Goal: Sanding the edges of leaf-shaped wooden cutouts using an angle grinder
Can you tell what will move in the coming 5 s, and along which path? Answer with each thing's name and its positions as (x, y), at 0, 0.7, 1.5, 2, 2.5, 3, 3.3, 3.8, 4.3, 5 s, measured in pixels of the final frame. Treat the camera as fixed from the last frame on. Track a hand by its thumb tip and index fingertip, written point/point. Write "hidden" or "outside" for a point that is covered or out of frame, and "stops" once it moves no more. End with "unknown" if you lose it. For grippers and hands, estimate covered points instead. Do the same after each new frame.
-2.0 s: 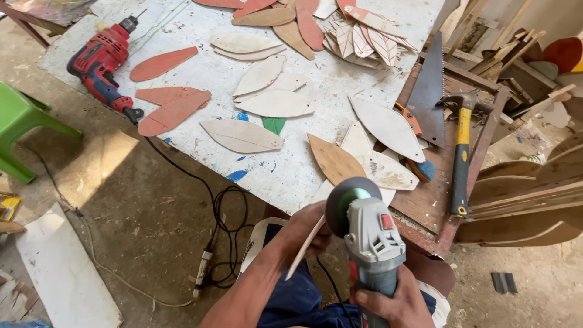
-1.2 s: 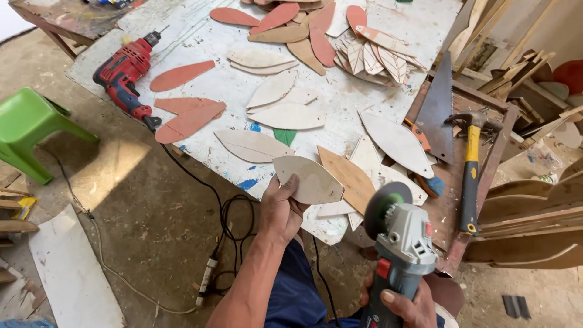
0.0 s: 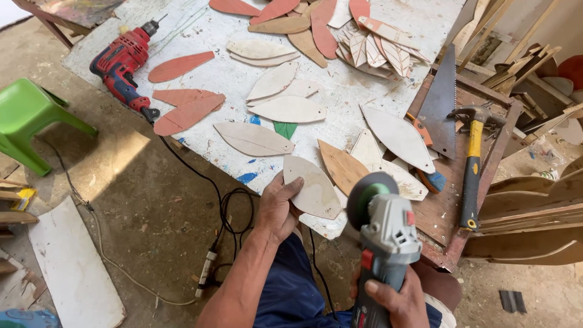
gray and blue angle grinder: (387, 237) (416, 251) (366, 252) (340, 252) (357, 247) (380, 238) (379, 246) (342, 260) (379, 242) (397, 248)
white wooden leaf cutout: (312, 187) (317, 176) (345, 172) stops
white wooden leaf cutout with pencil line: (253, 139) (253, 139) (257, 145) (290, 170) (292, 214) (285, 258) (280, 196) (313, 204) (298, 254) (292, 180)
left hand: (302, 183)/(302, 170) (314, 168)/(304, 143) (263, 124)/(254, 121) (278, 145)/(273, 132) (301, 182)/(306, 167) (301, 234)/(313, 211) (283, 165)/(291, 162) (323, 180)/(328, 186) (318, 224)/(335, 220) (286, 163)/(285, 150)
right hand: (370, 289)/(363, 261) (399, 295)/(386, 277) unknown

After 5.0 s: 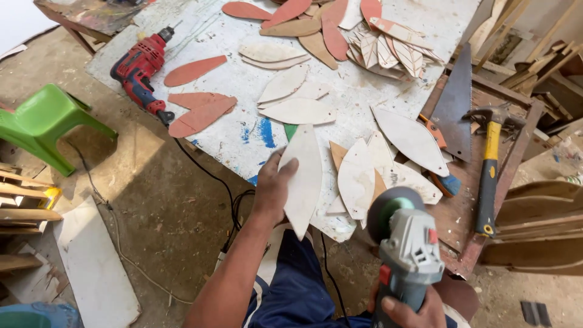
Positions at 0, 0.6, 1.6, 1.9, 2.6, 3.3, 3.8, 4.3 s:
gray and blue angle grinder: (409, 251) (370, 255) (374, 261) (347, 265) (400, 242) (390, 240) (347, 229) (331, 225)
white wooden leaf cutout with pencil line: (302, 180) (316, 193) (310, 192) (338, 191) (307, 250) (307, 205) (262, 197) (267, 207)
left hand: (296, 163)/(295, 150) (311, 170)/(316, 148) (320, 179)/(335, 177) (340, 201)/(353, 192) (314, 225)/(347, 235) (295, 208)/(305, 197) (262, 200)/(273, 194) (262, 210)/(273, 207)
right hand: (384, 302)/(378, 269) (350, 307)/(356, 273) (347, 318)/(352, 291) (333, 318)/(340, 280) (384, 283)/(380, 259) (373, 293)/(365, 261) (342, 272)/(329, 262) (331, 279)/(318, 258)

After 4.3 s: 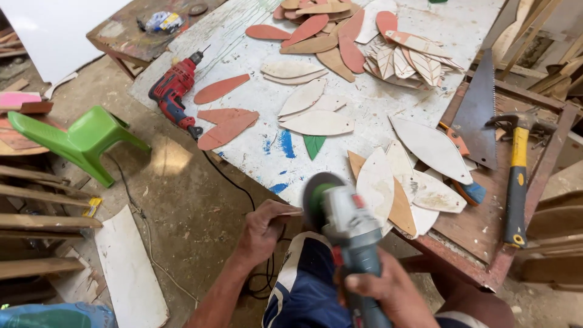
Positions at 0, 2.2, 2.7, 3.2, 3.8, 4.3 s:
gray and blue angle grinder: (352, 232) hidden hidden (374, 260) (403, 248) (390, 260)
white wooden leaf cutout with pencil line: (290, 214) (372, 176) stops
white wooden leaf cutout with orange marks: (317, 123) (317, 123) (311, 141) (324, 178) (318, 229) (314, 203)
left hand: (286, 218)/(295, 215) (295, 127)/(295, 119) (321, 124)/(313, 114) (313, 167)/(311, 144) (319, 212)/(331, 192) (312, 187)/(318, 180)

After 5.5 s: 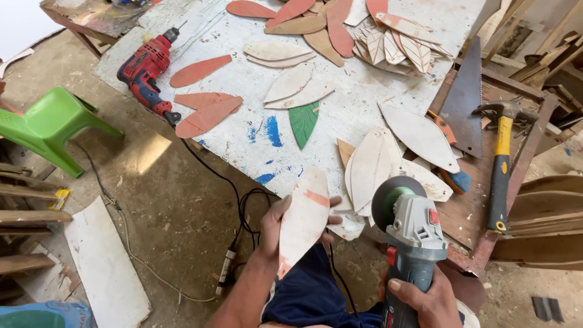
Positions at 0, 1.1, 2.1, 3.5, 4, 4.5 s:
gray and blue angle grinder: (414, 239) (380, 249) (399, 237) (421, 242) (440, 250) (427, 236)
white wooden leaf cutout with orange marks: (303, 220) (310, 213) (292, 233) (308, 232) (300, 224) (325, 175)
left hand: (291, 197)/(328, 188) (305, 194)/(317, 174) (292, 212)/(303, 197) (293, 203)/(347, 211) (284, 173)/(330, 181) (305, 178)/(325, 163)
right hand: (392, 280)/(390, 253) (365, 306)/(367, 269) (380, 278)/(380, 249) (397, 278)/(397, 252) (417, 279)/(420, 259) (405, 292)/(391, 264)

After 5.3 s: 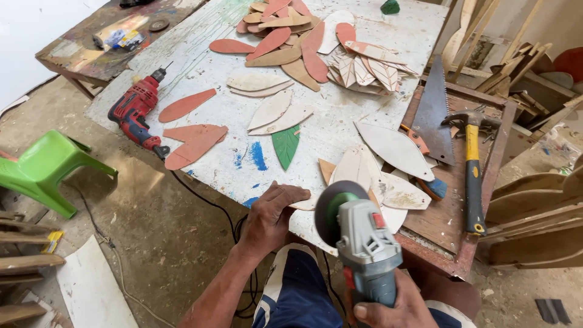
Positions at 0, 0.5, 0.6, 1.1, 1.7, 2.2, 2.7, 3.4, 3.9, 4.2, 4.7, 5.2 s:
gray and blue angle grinder: (364, 242) (362, 248) (357, 248) (360, 252) (392, 242) (402, 248) (387, 256) (414, 259) (400, 253) (376, 245) (385, 247) (372, 247)
white wooden leaf cutout with orange marks: (302, 203) (283, 180) (276, 177) (276, 179) (331, 221) (312, 201) (293, 180) (289, 202) (284, 188) (317, 219) (324, 231) (323, 235)
left hand: (291, 204)/(308, 196) (287, 191)/(297, 183) (283, 188)/(296, 181) (272, 193)/(290, 184) (318, 227)/(326, 209) (304, 190)/(306, 182) (278, 179)/(275, 167) (284, 216)/(289, 193) (271, 199)/(271, 188) (310, 225)/(313, 220) (310, 234)/(321, 228) (317, 238)/(328, 228)
right hand: (356, 306)/(349, 275) (354, 304)/(348, 275) (350, 300)/(347, 271) (355, 302)/(349, 268) (376, 293)/(372, 269) (387, 290)/(381, 278) (373, 298)/(369, 273) (396, 296)/(393, 275) (380, 294)/(381, 271) (358, 291)/(367, 266) (370, 286)/(370, 261) (358, 291)/(363, 267)

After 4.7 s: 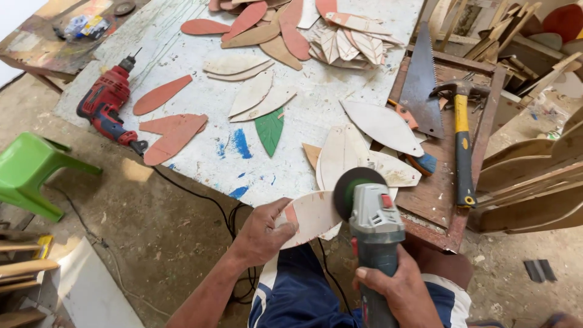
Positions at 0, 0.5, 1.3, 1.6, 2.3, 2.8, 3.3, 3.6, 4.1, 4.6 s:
gray and blue angle grinder: (373, 228) (360, 230) (367, 228) (367, 231) (369, 230) (398, 230) (398, 234) (392, 233) (387, 236) (352, 244)
white wooden leaf cutout with orange marks: (309, 218) (309, 221) (309, 224) (310, 225) (312, 217) (295, 179) (296, 179) (290, 181) (282, 182) (304, 182)
left hand: (295, 222)/(306, 214) (302, 225)/(313, 214) (294, 223)/(294, 201) (300, 227)/(302, 232) (298, 226)/(302, 230) (283, 179)/(283, 156) (295, 162)/(277, 162) (259, 152)/(268, 158) (285, 172)/(274, 154) (286, 172)/(297, 155)
right hand: (359, 269)/(359, 243) (348, 275)/(352, 250) (353, 273)/(363, 246) (356, 275)/(362, 245) (353, 267)/(363, 248) (377, 265)/(388, 241) (376, 270)/(379, 250) (372, 271)/(378, 251) (364, 280)/(365, 257) (339, 296)/(343, 262)

